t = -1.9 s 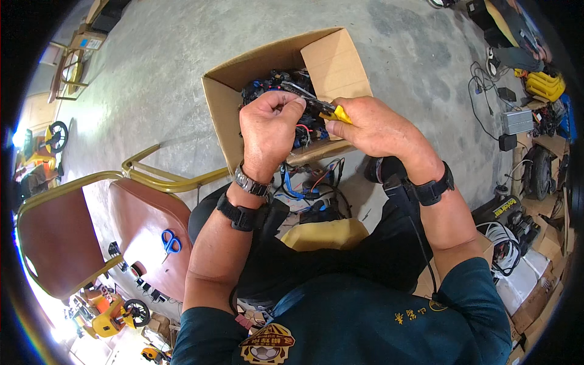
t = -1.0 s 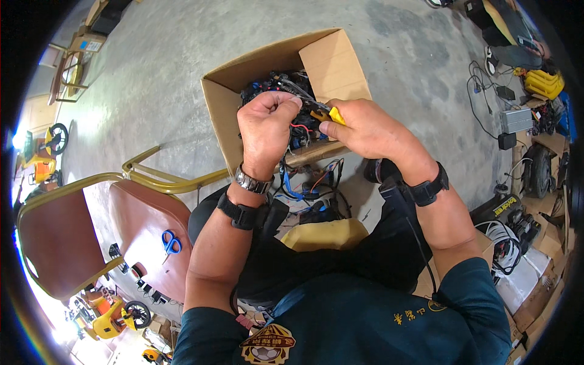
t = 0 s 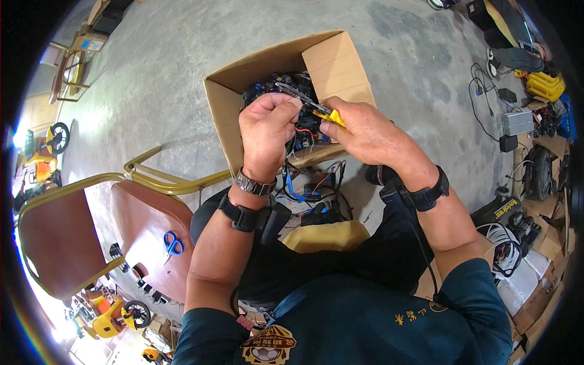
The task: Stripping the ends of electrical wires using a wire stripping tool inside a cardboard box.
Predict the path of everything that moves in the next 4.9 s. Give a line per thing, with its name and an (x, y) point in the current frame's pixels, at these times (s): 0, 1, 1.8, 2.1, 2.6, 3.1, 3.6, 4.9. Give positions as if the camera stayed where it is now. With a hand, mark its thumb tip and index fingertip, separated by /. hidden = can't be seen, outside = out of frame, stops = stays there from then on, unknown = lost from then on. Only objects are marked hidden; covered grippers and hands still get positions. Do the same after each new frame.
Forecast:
yellow-handled wire stripper: (323, 110) (323, 111) (353, 85) (344, 92) (339, 85) (351, 73) (330, 106) (335, 94)
left hand: (296, 102)/(296, 102) (293, 101)/(293, 101) (296, 105)/(298, 103) (299, 103)/(300, 100) (320, 120)/(322, 114) (317, 129)/(316, 129) (290, 99)/(291, 96) (289, 98)/(290, 78)
right hand: (326, 128)/(330, 113) (323, 132)/(316, 124) (351, 102)/(337, 105) (337, 118)/(332, 108) (330, 113)/(330, 99) (342, 101)/(332, 88) (331, 122)/(327, 110) (341, 120)/(324, 105)

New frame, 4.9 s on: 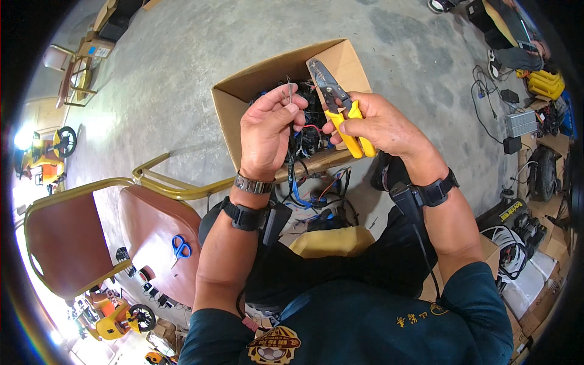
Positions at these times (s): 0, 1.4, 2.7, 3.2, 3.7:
yellow-handled wire stripper: (338, 102) (333, 106) (334, 113) stops
left hand: (293, 107)/(294, 87) (301, 110)/(302, 101) (307, 119)/(308, 113) stops

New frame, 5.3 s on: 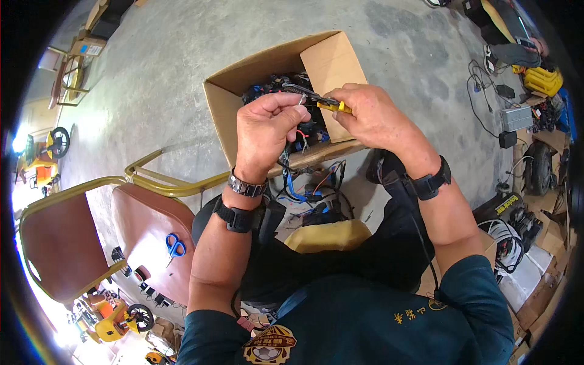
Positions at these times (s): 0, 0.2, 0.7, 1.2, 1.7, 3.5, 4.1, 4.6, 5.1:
yellow-handled wire stripper: (327, 102) (331, 101) (326, 96) (325, 90) (325, 99) (312, 117) (308, 119) (313, 122) (314, 123)
left hand: (301, 110)/(302, 101) (303, 112)/(304, 104) (296, 109)/(300, 102) (300, 115)/(301, 107) (281, 99)/(286, 92) (307, 112)/(309, 106) (308, 108)/(309, 106) (313, 112)/(312, 111) (314, 115)/(313, 112)
right hand: (343, 114)/(330, 102) (342, 111)/(329, 99) (330, 118)/(329, 124) (337, 113)/(326, 120) (328, 122)/(329, 121) (324, 114)/(314, 89) (324, 105)/(311, 92) (321, 106)/(313, 99) (325, 105)/(324, 104)

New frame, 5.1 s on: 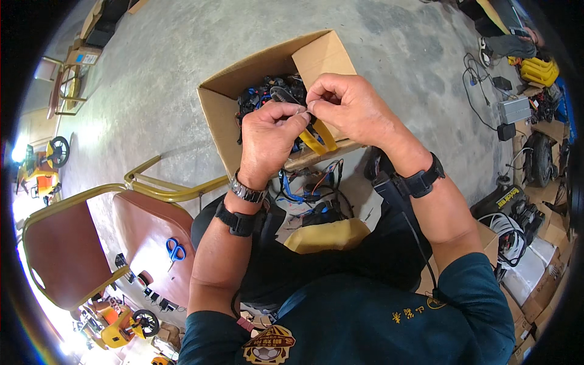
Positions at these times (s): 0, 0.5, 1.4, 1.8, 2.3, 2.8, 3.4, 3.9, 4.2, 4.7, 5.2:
left hand: (305, 115)/(304, 113) (298, 112)/(298, 110) (302, 121)/(302, 119) (300, 121)/(301, 119) (297, 120)/(298, 119) (306, 129)/(307, 125) (299, 122)/(300, 120) stops
right hand: (315, 106)/(314, 104) (315, 108)/(313, 108) (316, 110)/(315, 110) (314, 113)/(314, 113) (313, 115)/(314, 113) (314, 114)/(316, 117) (312, 114)/(314, 115) (307, 117)/(308, 116) (315, 110)/(317, 111) (310, 114)/(309, 113) (311, 116)/(312, 114)

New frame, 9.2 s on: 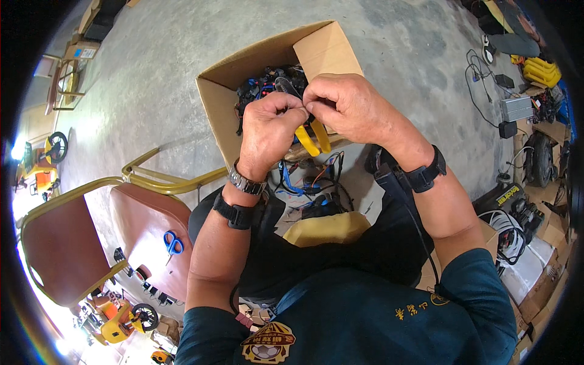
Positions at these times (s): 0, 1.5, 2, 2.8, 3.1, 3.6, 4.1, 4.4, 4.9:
yellow-handled wire stripper: (304, 120) (305, 120) (301, 107) (286, 88) (284, 91) (279, 87) (289, 68) (291, 86) (305, 69)
black wiring harness with colored wires: (283, 169) (284, 168) (281, 157) (284, 158) (286, 161) (283, 157) (280, 157) (282, 162) (283, 152)
left hand: (302, 112)/(304, 111) (304, 111)/(305, 110) (286, 98)/(288, 95) (259, 106)/(245, 75) (260, 104)/(243, 81) (248, 100)/(245, 83) (240, 96)/(239, 76) (243, 99)/(244, 76) (229, 94)/(219, 69)
right hand: (312, 106)/(313, 102) (320, 103)/(319, 100) (308, 120)/(305, 114) (275, 136)/(272, 115) (279, 136)/(275, 118) (275, 126)/(270, 115) (280, 106)/(284, 96) (280, 115)/(283, 112) (288, 101)/(292, 93)

